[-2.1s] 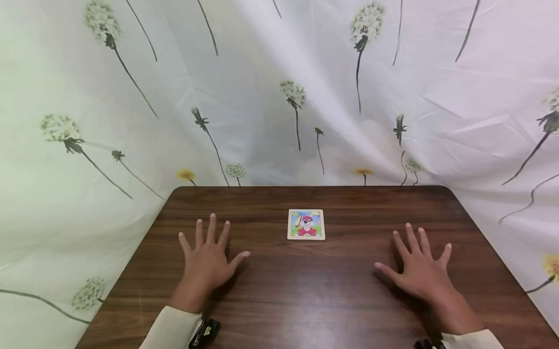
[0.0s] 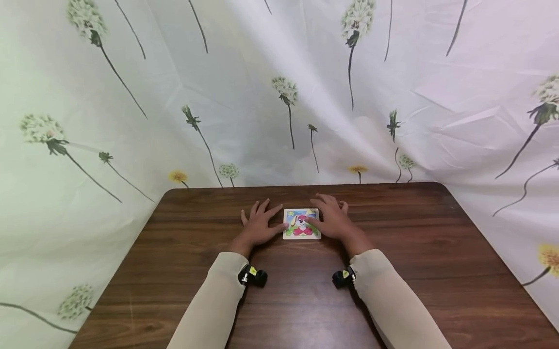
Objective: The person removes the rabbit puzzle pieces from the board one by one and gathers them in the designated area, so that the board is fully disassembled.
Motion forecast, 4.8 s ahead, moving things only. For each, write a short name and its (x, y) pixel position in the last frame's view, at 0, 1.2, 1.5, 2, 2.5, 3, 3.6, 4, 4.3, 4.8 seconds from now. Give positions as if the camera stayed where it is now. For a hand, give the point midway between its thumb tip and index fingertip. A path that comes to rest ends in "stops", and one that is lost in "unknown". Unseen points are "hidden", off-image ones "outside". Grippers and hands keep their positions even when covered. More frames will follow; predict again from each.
green and blue corner puzzle piece: (290, 214) (290, 214) (290, 214) (290, 214) (290, 214) (290, 214) (291, 213) (295, 210) (304, 211) (323, 212)
right hand: (296, 209) (279, 215) (280, 214) (280, 215) (280, 214) (280, 214) (279, 213) (282, 207) (292, 208) (310, 208)

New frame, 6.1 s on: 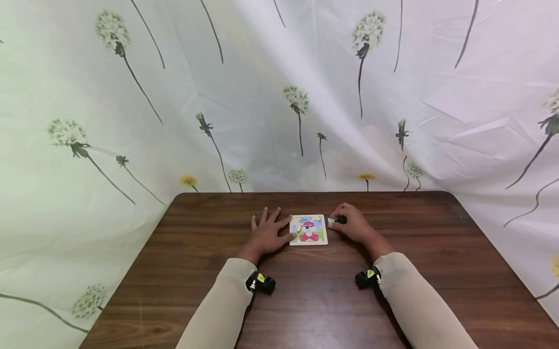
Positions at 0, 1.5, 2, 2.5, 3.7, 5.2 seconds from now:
blue and pink edge puzzle piece: (307, 220) (307, 220) (307, 220) (307, 219) (307, 218) (345, 218)
right hand: (318, 222) (294, 219) (293, 221) (293, 221) (294, 218) (335, 218)

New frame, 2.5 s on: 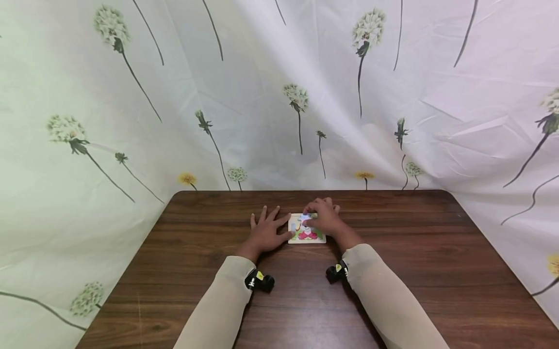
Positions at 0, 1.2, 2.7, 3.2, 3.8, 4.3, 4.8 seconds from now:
blue and pink edge puzzle piece: (307, 217) (306, 216) (344, 216) (345, 218) (344, 219) (343, 220) hidden
right hand: (292, 219) (293, 216) (334, 216) (335, 216) (333, 218) (332, 216) (318, 215)

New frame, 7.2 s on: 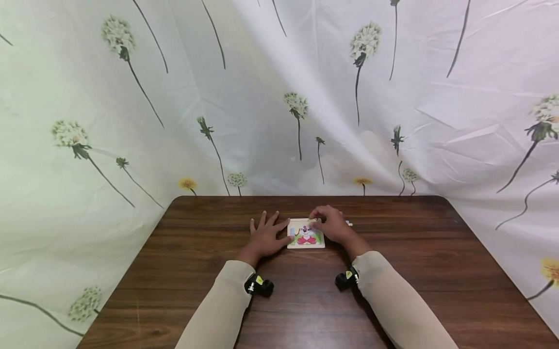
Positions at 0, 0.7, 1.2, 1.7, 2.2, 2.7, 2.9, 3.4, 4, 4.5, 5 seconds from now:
yellow and blue corner puzzle piece: (314, 224) (322, 222) (344, 220) (359, 221) (361, 225) stops
right hand: (299, 221) (309, 219) (332, 215) (347, 216) (348, 220) (345, 223) (345, 224) (342, 217) (316, 218) (301, 220) (292, 224)

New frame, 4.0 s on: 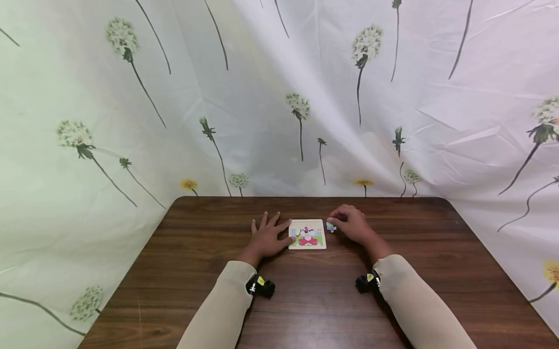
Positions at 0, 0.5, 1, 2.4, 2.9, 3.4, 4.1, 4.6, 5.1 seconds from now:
blue edge puzzle piece with rabbit ear: (296, 234) (296, 234) (296, 234) (296, 234) (296, 232) (307, 228) (328, 227) (333, 233) (333, 234)
right hand: (318, 219) (302, 221) (293, 225) (287, 231) (287, 231) (296, 225) (319, 226) (325, 230) (326, 231)

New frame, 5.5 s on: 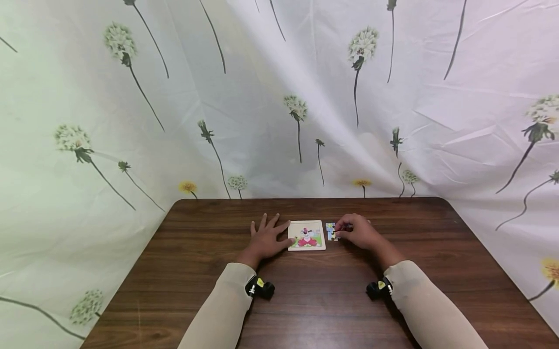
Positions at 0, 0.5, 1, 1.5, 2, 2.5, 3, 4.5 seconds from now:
right hand: (325, 232) (323, 237) (323, 235) (315, 228) (305, 228) (297, 228) (293, 232) (294, 231)

